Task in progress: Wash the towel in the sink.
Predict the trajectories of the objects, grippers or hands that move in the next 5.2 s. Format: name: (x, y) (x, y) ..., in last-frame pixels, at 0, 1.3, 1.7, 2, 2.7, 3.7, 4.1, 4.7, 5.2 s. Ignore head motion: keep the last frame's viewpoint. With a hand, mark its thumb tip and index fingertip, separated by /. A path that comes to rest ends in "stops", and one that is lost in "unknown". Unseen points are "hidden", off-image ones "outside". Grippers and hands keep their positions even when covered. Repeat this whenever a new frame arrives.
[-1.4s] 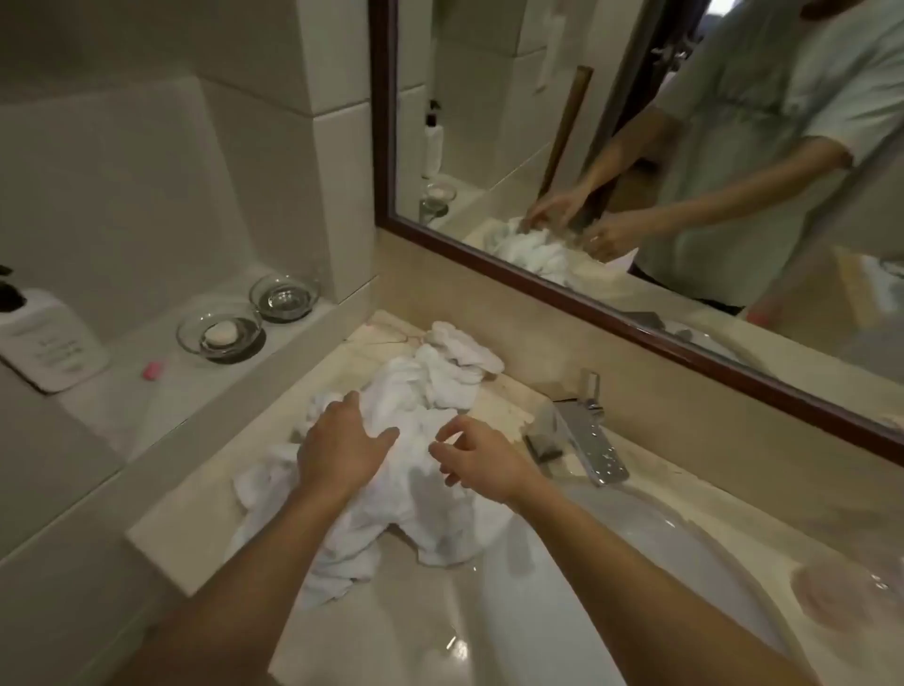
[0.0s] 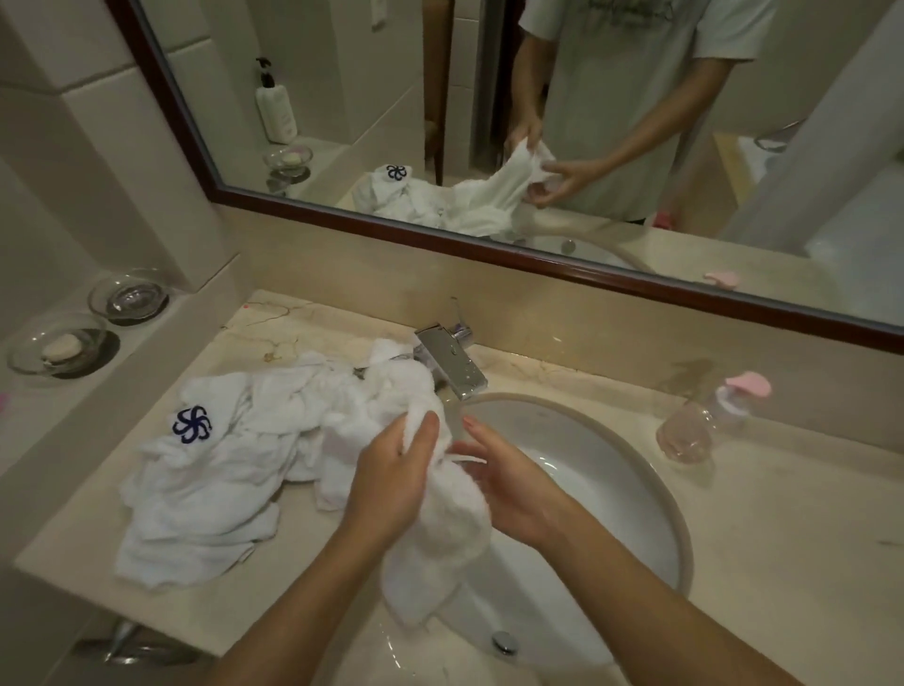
small white towel with red flower emblem: (417, 488) (580, 496) (616, 540) (606, 522) (695, 468) (664, 491) (559, 522) (521, 502) (536, 483)
left hand: (433, 412)/(439, 438) (549, 488)/(555, 495) (512, 488)/(536, 513) (599, 434)/(614, 453) (708, 371)/(728, 387) (635, 392)/(664, 413) (515, 476)/(509, 485) (510, 447)/(527, 473) (549, 462)/(558, 479)
right hand: (450, 423)/(431, 453) (615, 425)/(618, 456) (728, 475)/(715, 475) (663, 512)/(659, 520) (733, 434)/(747, 380) (762, 466)/(748, 465) (638, 529)/(609, 511) (534, 469)/(533, 471) (582, 451)/(575, 459)

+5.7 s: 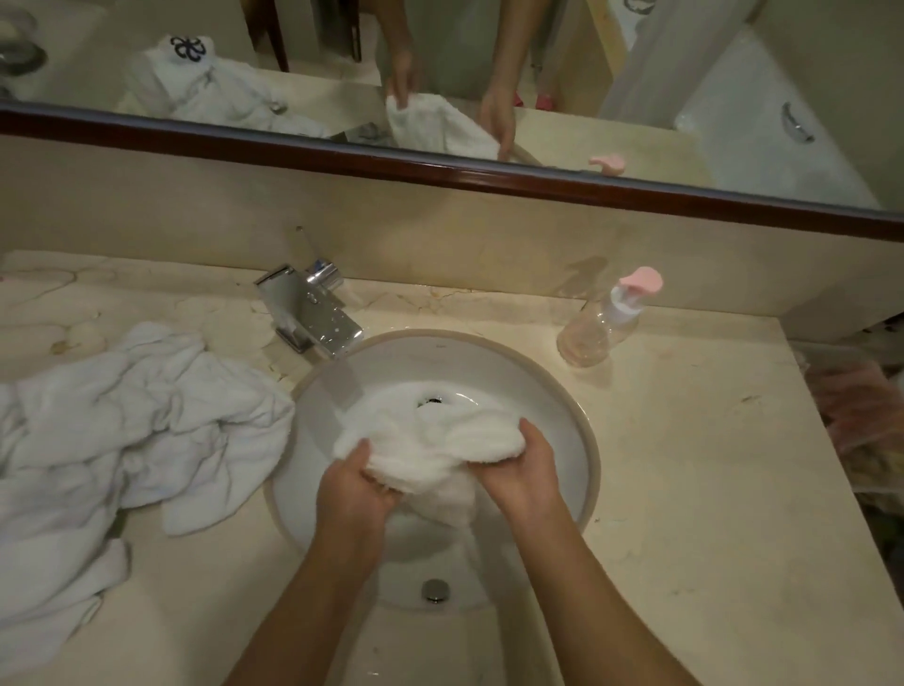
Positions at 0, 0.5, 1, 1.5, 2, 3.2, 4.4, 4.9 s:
small white towel with red flower emblem: (431, 453) (436, 497) (399, 458) (415, 475) (417, 488) (422, 482) (447, 535) (425, 490)
left hand: (381, 443)/(396, 435) (345, 455)/(357, 448) (404, 429)/(423, 452) (411, 440)/(426, 452) (425, 466)/(457, 471) (458, 474)/(485, 498) (413, 455)/(433, 476) (433, 454)/(435, 469)
right hand: (490, 417)/(485, 416) (511, 496)/(481, 484) (431, 441)/(406, 451) (466, 418)/(455, 433) (443, 482)/(457, 468) (480, 448)/(460, 457) (490, 492)/(462, 489) (477, 425)/(471, 438)

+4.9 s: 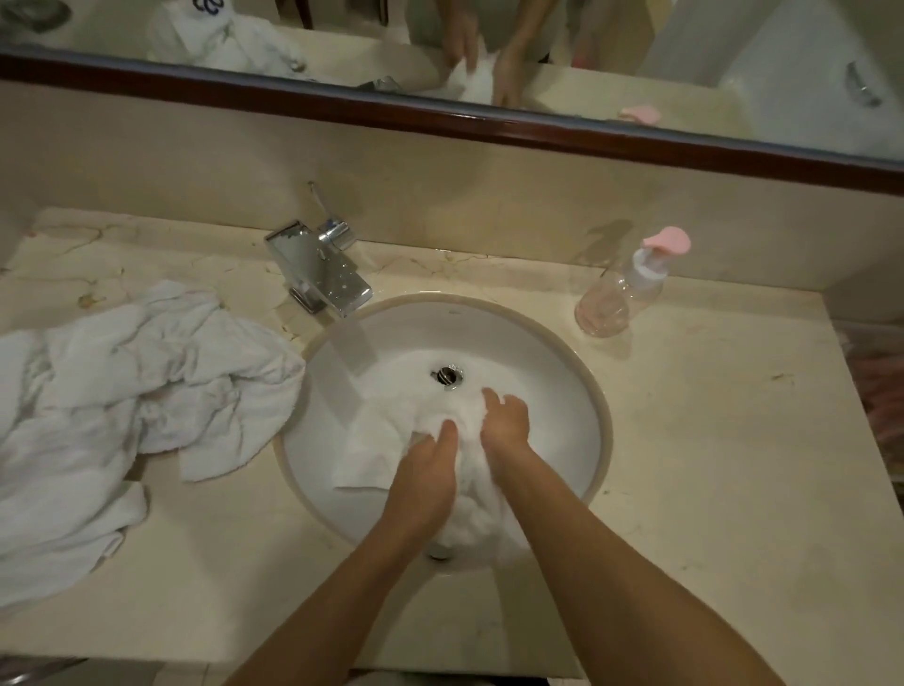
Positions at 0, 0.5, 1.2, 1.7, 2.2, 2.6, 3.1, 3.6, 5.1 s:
small white towel with red flower emblem: (431, 453) (457, 464) (441, 465) (406, 460) (450, 493) (430, 432) (425, 434) (444, 477) (461, 435)
left hand: (439, 415)/(442, 432) (411, 424)/(425, 445) (411, 398)/(431, 422) (410, 405)/(433, 432) (397, 464)/(432, 455) (443, 409)/(450, 420) (425, 366)/(419, 378) (377, 442)/(409, 419) (408, 379)/(410, 398)
right hand: (486, 391)/(480, 404) (572, 398)/(530, 400) (433, 403)/(420, 434) (432, 386)/(429, 415) (507, 503)/(499, 482) (474, 375)/(455, 388) (432, 372)/(419, 386) (508, 486)/(508, 465) (536, 350)/(495, 358)

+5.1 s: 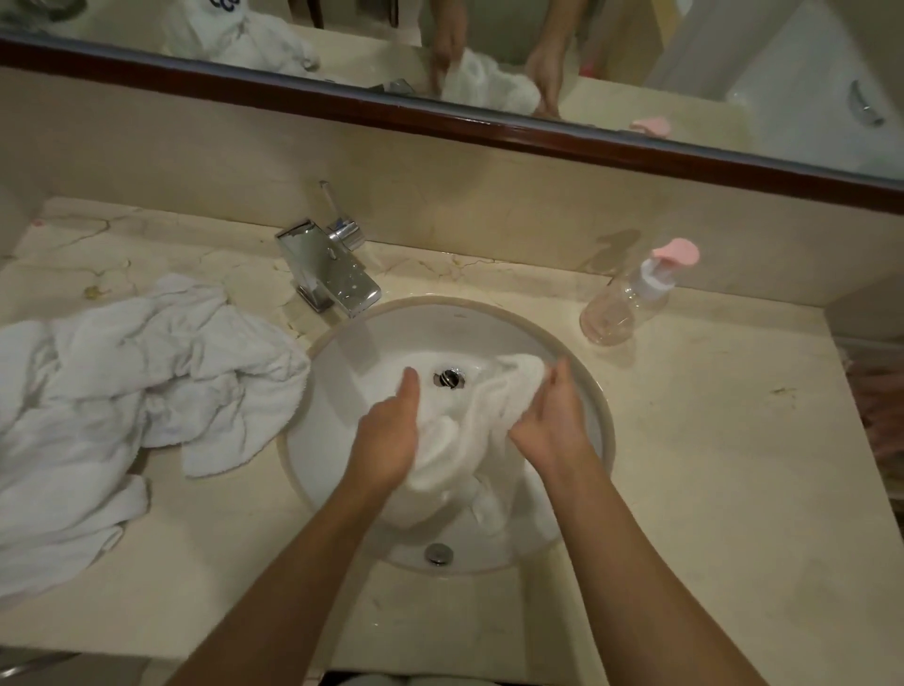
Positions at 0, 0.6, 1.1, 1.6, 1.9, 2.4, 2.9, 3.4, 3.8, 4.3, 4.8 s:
small white towel with red flower emblem: (466, 438) (462, 433) (452, 446) (462, 490) (453, 461) (452, 456) (463, 437) (450, 454) (435, 458) (456, 424) (431, 446)
left hand: (415, 381)/(416, 401) (453, 406)/(472, 425) (433, 380)/(452, 406) (453, 439)/(463, 459) (420, 392)/(436, 410) (428, 373)/(444, 385) (386, 424)/(402, 422) (432, 382)/(450, 420) (416, 357)/(427, 396) (379, 401)/(405, 389) (416, 346)/(434, 375)
right hand: (543, 356)/(502, 363) (486, 380)/(465, 397) (458, 389)/(454, 414) (492, 450)/(472, 460) (485, 396)/(462, 413) (458, 372)/(450, 396) (499, 427)/(519, 411) (463, 388)/(461, 409) (446, 377)/(428, 396) (534, 404)/(515, 400) (447, 378)/(423, 400)

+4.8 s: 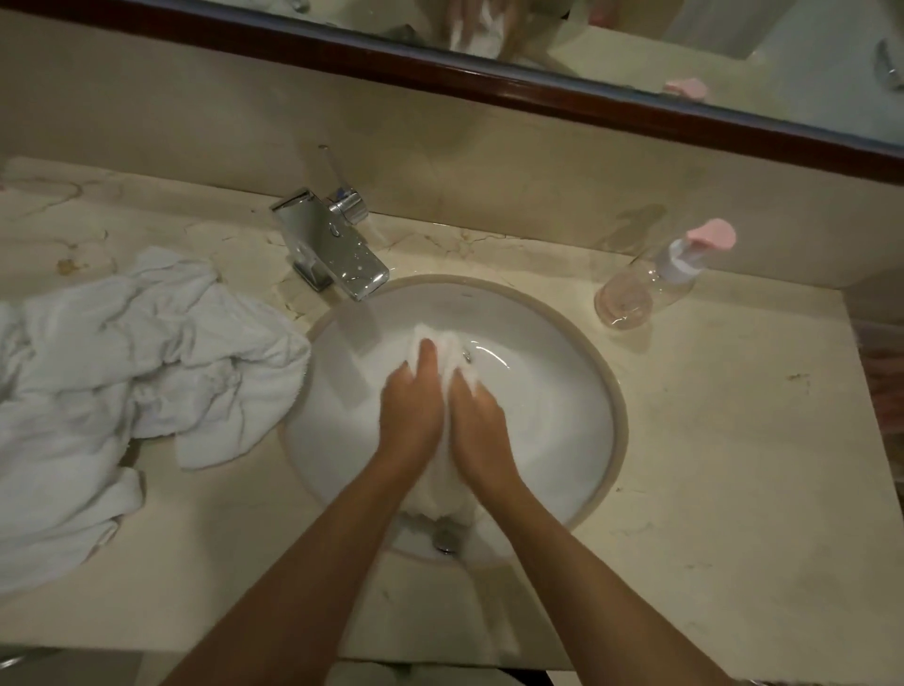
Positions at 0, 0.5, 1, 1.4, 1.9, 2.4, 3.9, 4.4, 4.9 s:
small white towel with red flower emblem: (442, 438) (468, 412) (467, 432) (485, 420) (452, 461) (482, 487) (469, 442) (451, 431) (472, 438)
left hand: (427, 334)/(444, 363) (357, 357)/(422, 379) (458, 386)/(471, 391) (471, 393)/(490, 396) (377, 412)/(384, 418) (413, 447)/(423, 449) (421, 433)/(422, 429) (481, 405)/(490, 425) (443, 397)/(453, 425)
right hand: (459, 367)/(432, 390) (582, 345)/(545, 342) (502, 378)/(481, 397) (519, 314)/(490, 338) (530, 464)/(528, 465) (545, 443)/(514, 446) (548, 365)/(516, 360) (503, 373)/(492, 394) (494, 364)/(467, 375)

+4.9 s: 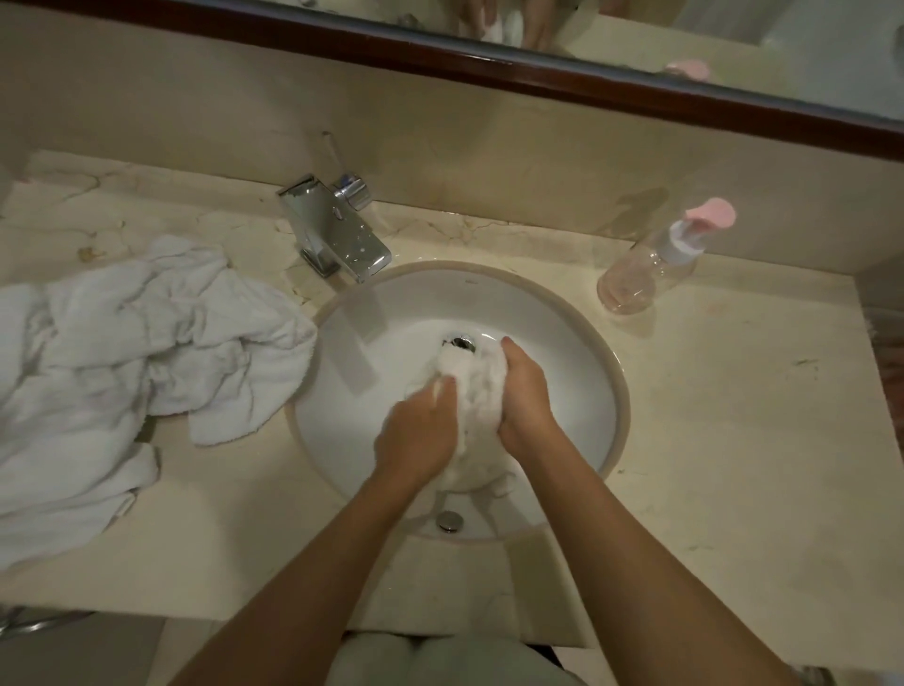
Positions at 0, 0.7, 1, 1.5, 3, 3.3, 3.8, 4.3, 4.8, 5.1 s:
small white towel with red flower emblem: (473, 417) (461, 418) (446, 414) (489, 423) (459, 433) (459, 447) (473, 421) (459, 415) (459, 422) (452, 383)
left hand: (443, 376)/(455, 405) (441, 332)/(453, 363) (448, 343)/(446, 345) (498, 383)/(508, 425) (407, 363)/(432, 379) (395, 419)/(423, 404) (476, 376)/(481, 398) (455, 328)/(476, 364) (394, 355)/(438, 373) (508, 352)/(515, 396)
right hand: (495, 345)/(468, 357) (486, 354)/(485, 361) (470, 339)/(453, 363) (529, 331)/(514, 341) (509, 411)/(470, 404) (538, 435)/(501, 422) (496, 369)/(485, 384) (484, 332)/(470, 353) (528, 400)/(483, 394) (518, 328)/(509, 350)

